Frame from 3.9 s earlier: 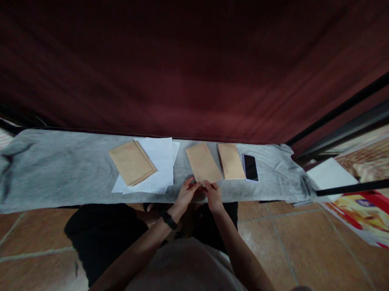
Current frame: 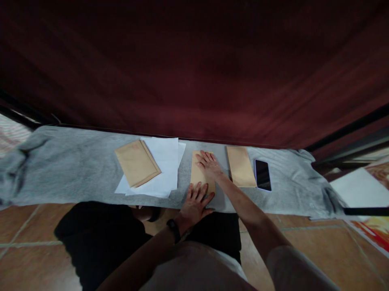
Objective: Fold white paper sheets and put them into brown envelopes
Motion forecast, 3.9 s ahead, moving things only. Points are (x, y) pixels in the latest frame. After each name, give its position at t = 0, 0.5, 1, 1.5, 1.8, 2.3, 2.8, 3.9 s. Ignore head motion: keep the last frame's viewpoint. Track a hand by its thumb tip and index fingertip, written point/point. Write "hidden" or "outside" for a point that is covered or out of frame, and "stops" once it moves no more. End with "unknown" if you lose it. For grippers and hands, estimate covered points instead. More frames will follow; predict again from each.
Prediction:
left hand: (213, 211)/(214, 194) (212, 211)/(213, 196) (208, 214)/(208, 195) (201, 217)/(199, 195) (203, 216)/(199, 194) (196, 188)/(199, 183) unknown
right hand: (199, 164)/(197, 156) (203, 179)/(200, 170) (207, 206)/(208, 191) (213, 201)/(213, 189) (216, 192)/(215, 189) (212, 190)/(207, 186) (208, 200)/(202, 189) (206, 203)/(204, 190)

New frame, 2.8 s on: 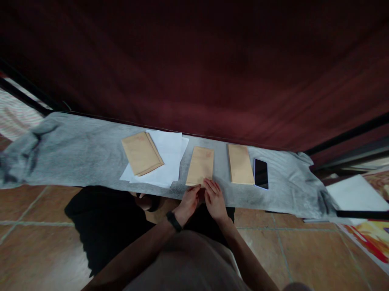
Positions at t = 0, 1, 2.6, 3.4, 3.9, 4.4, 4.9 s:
brown envelope: (201, 167) (202, 165) (212, 170) (242, 164) stops
right hand: (207, 192)/(202, 182) (204, 195)/(203, 183) (217, 191)/(216, 193) (248, 179)/(249, 186) (247, 180)/(249, 186) (245, 181)/(243, 188) (198, 178)/(198, 182)

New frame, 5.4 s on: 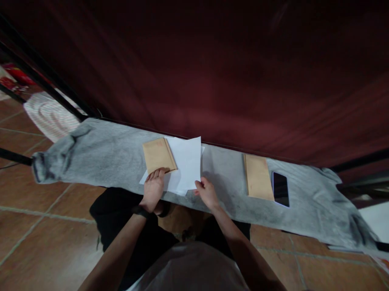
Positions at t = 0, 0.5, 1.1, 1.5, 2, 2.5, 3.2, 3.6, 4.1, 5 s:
white paper sheet: (184, 162) (199, 168) (216, 175) (216, 175) (216, 175) (216, 176) (214, 176) (216, 175) (216, 175) (215, 182)
left hand: (162, 178)/(167, 170) (184, 182)/(187, 174) (216, 187)/(220, 177) (213, 180)/(212, 167) (213, 187)/(214, 174) (221, 166)/(223, 158) (214, 164)/(212, 155) (211, 195)/(209, 181) (197, 199)/(207, 193) (198, 198)/(200, 196)

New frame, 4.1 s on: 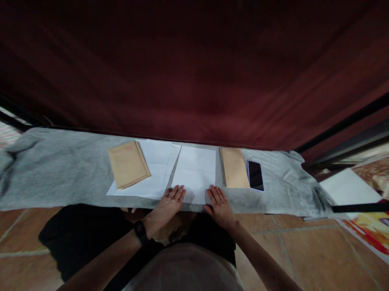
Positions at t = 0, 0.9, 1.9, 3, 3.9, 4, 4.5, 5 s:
left hand: (175, 201)/(186, 193) (174, 200)/(177, 197) (179, 165)/(178, 167) (198, 175)/(197, 165) (189, 174)/(186, 164) (187, 174)/(184, 164) (200, 173)/(198, 163) (191, 168)/(189, 158)
right hand: (206, 206)/(207, 191) (216, 202)/(212, 202) (213, 167)/(215, 170) (201, 176)/(202, 165) (200, 175)/(205, 165) (202, 176)/(208, 166) (205, 178)/(210, 167) (203, 175)/(208, 165)

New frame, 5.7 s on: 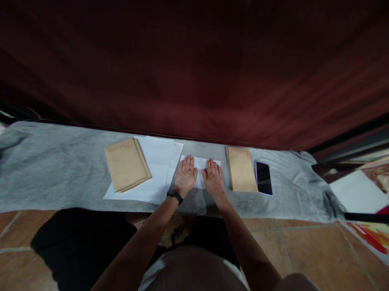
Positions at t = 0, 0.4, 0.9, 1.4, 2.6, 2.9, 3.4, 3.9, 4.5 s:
left hand: (195, 170)/(192, 159) (193, 171)/(189, 160) (198, 193)/(202, 179) (189, 194)/(187, 179) (190, 182)/(185, 169) (200, 174)/(200, 162) (196, 170)/(193, 159) (199, 183)/(195, 170) (200, 188)/(201, 170)
right hand: (203, 172)/(208, 161) (209, 174)/(216, 164) (197, 191)/(197, 177) (208, 195)/(214, 182) (211, 186)/(218, 175) (206, 172)/(207, 163) (208, 171)/(214, 162) (217, 176)/(222, 168) (217, 172)/(216, 173)

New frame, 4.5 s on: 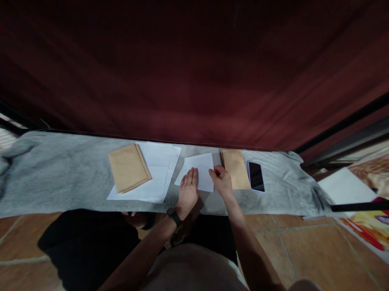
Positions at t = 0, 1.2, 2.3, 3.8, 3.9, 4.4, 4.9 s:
white paper sheet: (197, 171) (194, 179) stops
left hand: (197, 186)/(197, 170) (198, 193)/(196, 181) (196, 178)/(196, 168) (189, 185)/(184, 174) (188, 187)/(184, 175) (196, 202)/(196, 188) (193, 205)/(187, 187)
right hand: (211, 169)/(210, 171) (196, 195)/(193, 183) (198, 177)/(198, 168) (211, 189)/(216, 178) (212, 189)/(216, 178) (199, 199)/(201, 185) (207, 198)/(212, 185)

